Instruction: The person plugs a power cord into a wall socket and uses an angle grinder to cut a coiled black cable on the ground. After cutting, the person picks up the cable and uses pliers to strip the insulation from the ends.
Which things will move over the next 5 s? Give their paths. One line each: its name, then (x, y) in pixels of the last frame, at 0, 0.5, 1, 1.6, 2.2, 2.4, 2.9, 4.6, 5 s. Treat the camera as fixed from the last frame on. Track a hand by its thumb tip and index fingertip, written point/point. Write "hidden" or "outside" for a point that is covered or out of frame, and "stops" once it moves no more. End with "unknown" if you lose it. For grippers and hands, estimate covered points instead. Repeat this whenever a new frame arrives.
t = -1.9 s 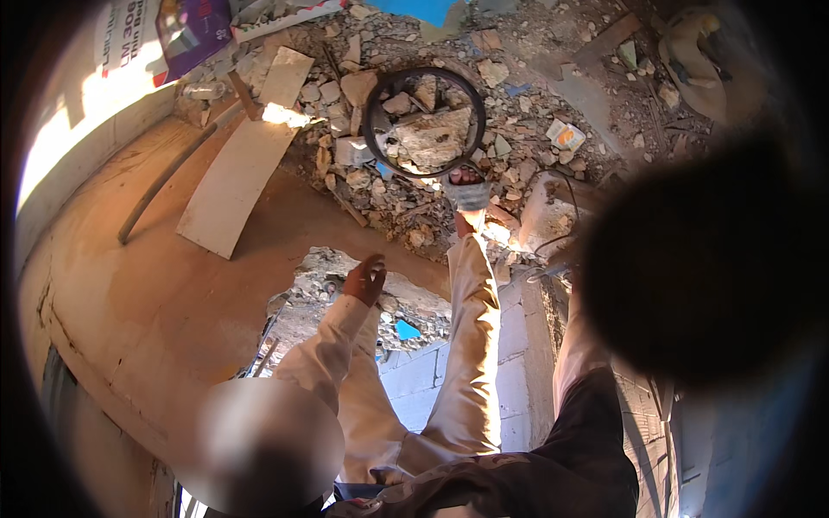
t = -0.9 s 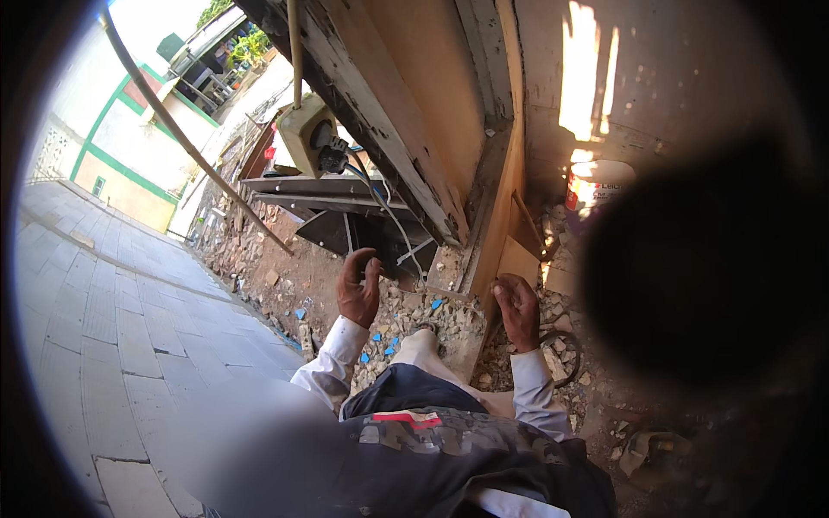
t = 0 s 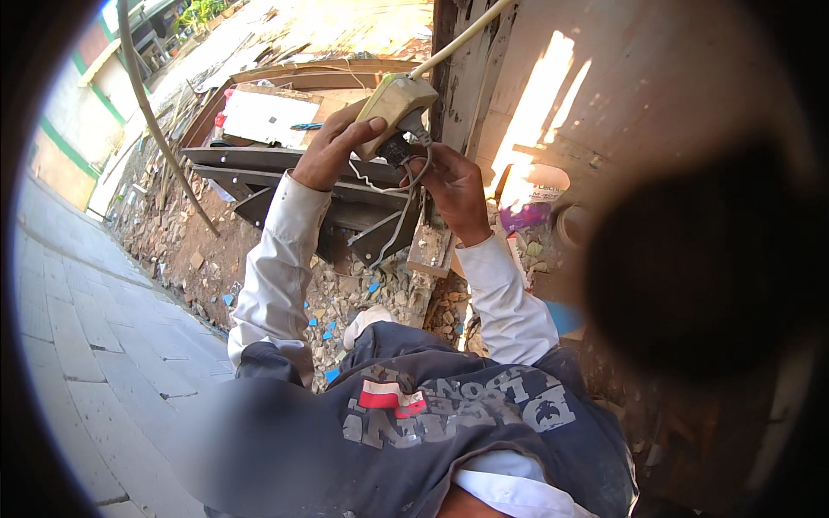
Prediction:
black angle grinder: hidden hidden hidden hidden hidden hidden hidden (546, 397) (493, 425)
cream extension socket box: (392, 113) (415, 107) (424, 111) (467, 129) (452, 122) (453, 120) (385, 85) hidden hidden
black taped plug with grey wire: (395, 150) (416, 150) (425, 154) (476, 178) (469, 170) (466, 170) (519, 163) hidden hidden
left hand: (383, 120)/(392, 111) (423, 112)/(415, 116) (427, 120)/(420, 123) (483, 155)/(462, 114) (468, 146)/(457, 122) (463, 140)/(455, 125) (408, 109)/(403, 99) (489, 327)/(498, 319) (468, 382)/(470, 380)
right hand: (414, 165)/(408, 150) (396, 166)/(420, 142) (405, 176)/(429, 151) (451, 195)/(471, 152) (451, 190)/(467, 152) (446, 193)/(463, 154) (499, 186)/(511, 162) (447, 346)/(460, 345) (460, 432)/(460, 445)

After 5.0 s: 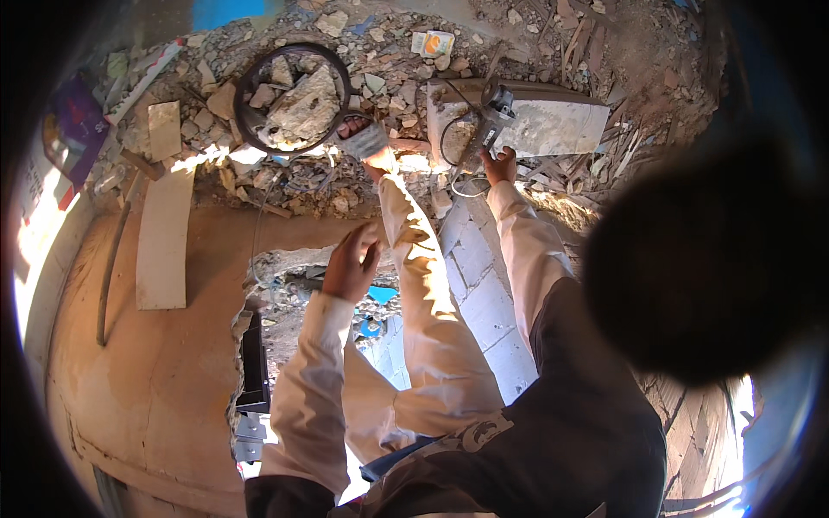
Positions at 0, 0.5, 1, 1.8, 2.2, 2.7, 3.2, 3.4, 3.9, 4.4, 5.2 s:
black angle grinder: (488, 127) (491, 119) (473, 79) outside outside outside outside outside outside stops
black power cord plug: hidden (459, 130) (270, 259) (301, 466) (337, 441) (333, 411) (327, 395) (333, 388) (300, 389) (222, 507) hidden
left hand: (379, 245)/(374, 225) (452, 156)/(450, 156) (280, 290)/(284, 284) (300, 476)/(315, 475) (335, 453)/(349, 448) (330, 424)/(346, 422) (327, 411)/(343, 405) (334, 405)/(351, 398) (308, 408)/(324, 395) (265, 494)/(254, 485) unknown
right hand: (479, 150)/(503, 147) (491, 128)/(489, 131) (488, 68)/(472, 73) outside/(395, 6) outside outside outside outside (264, 14)/outside (239, 508)/(232, 490) unknown

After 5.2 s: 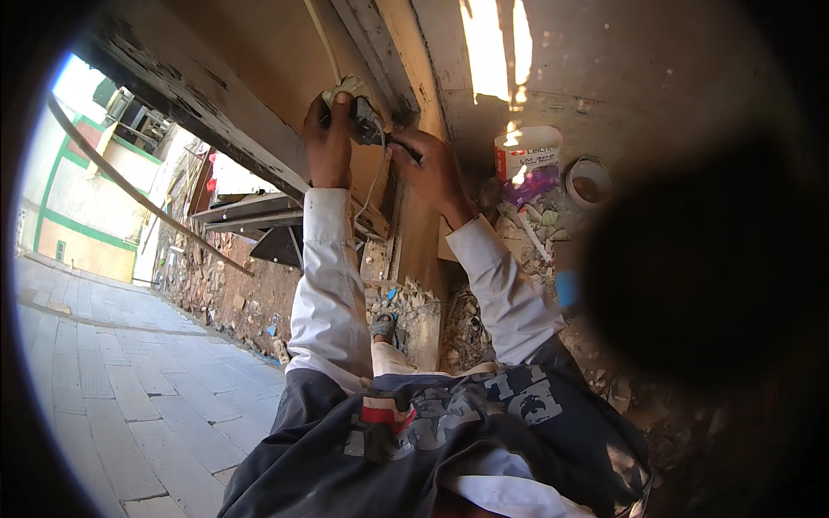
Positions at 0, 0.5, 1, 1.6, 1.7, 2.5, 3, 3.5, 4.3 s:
cream extension socket box: (350, 110) (379, 116) (383, 127) (380, 107) (380, 107) (380, 107) (380, 107) (380, 107) hidden
black power cord plug: (370, 132) (394, 139) (397, 150) (387, 121) (387, 121) (387, 121) (387, 121) (387, 121) hidden
left hand: (340, 93)/(343, 94) (366, 100)/(369, 104) (365, 110)/(381, 108) (349, 161)/(344, 142) (387, 257)/(392, 241) (374, 385)/(376, 379) (378, 378)/(382, 374) (448, 460)/(456, 457) (514, 383)/(514, 381)
right hand: (394, 148)/(393, 136) (410, 162)/(411, 150) (408, 168)/(413, 160) (485, 253)/(502, 226) (521, 330)/(537, 317) (501, 470)/(497, 462) (509, 483)/(499, 477) (598, 473)/(587, 468) (603, 328)/(602, 329)

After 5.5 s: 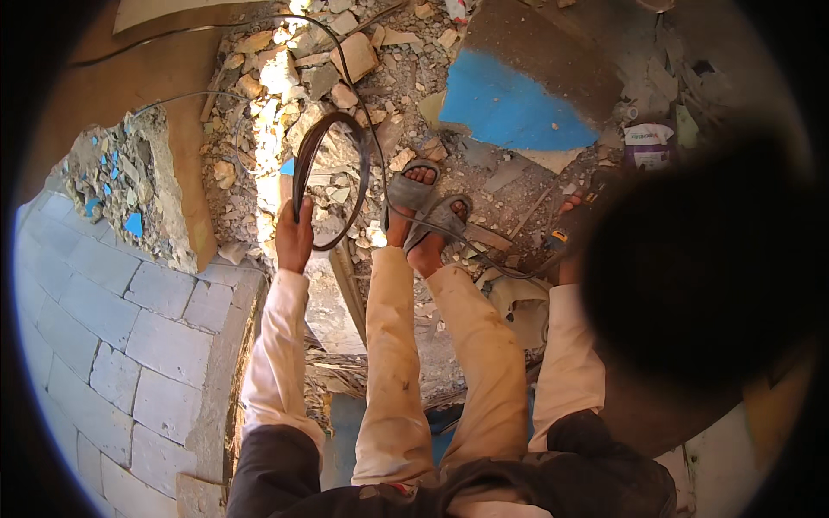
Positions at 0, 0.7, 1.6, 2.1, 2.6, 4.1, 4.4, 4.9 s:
black angle grinder: (576, 218) (584, 240) (380, 203) (291, 226) (337, 222) (325, 213) (315, 216) (315, 216)
coil of black wire: (330, 180) (304, 357) (331, 284) (316, 290) (316, 283) (314, 294) (314, 294) (320, 290)
left hand: (306, 185)/(305, 195) (281, 390)/(297, 398) (360, 310)/(363, 304) (353, 298)/(353, 291) (350, 291)/(352, 277) (379, 223)/(381, 217) (371, 272)/(370, 265) (342, 303)/(344, 295)
right hand: (610, 200)/(587, 190) (591, 203)/(597, 170) (397, 215)/(378, 177) (305, 243)/(292, 228) (338, 237)/(334, 224) (307, 222)/(308, 217) (314, 232)/(312, 225) (327, 235)/(315, 219)

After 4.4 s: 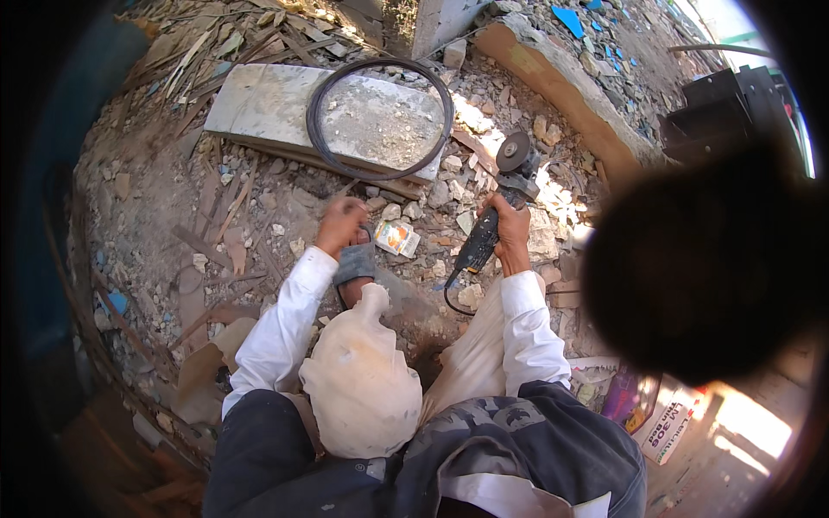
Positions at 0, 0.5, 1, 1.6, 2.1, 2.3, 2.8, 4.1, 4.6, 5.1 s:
black angle grinder: (496, 207) (495, 206) (491, 207) (490, 202) (488, 204) (484, 203) (483, 198) (484, 198) (485, 193) (489, 188)
left hand: (359, 209)/(360, 207) (330, 142)/(337, 150) (319, 127)/(335, 141) (332, 138)/(338, 147) (344, 149)/(347, 166) (345, 150)/(348, 167) (348, 151)/(350, 164) (349, 151)/(351, 166) stops
right hand: (487, 196)/(489, 196) (477, 209)/(488, 201) (472, 213)/(481, 200) (473, 206)/(479, 201) (472, 208)/(480, 201) (469, 209)/(478, 201) (466, 205)/(476, 197) (470, 204)/(479, 199) (470, 200)/(481, 190) (476, 199)/(484, 187)

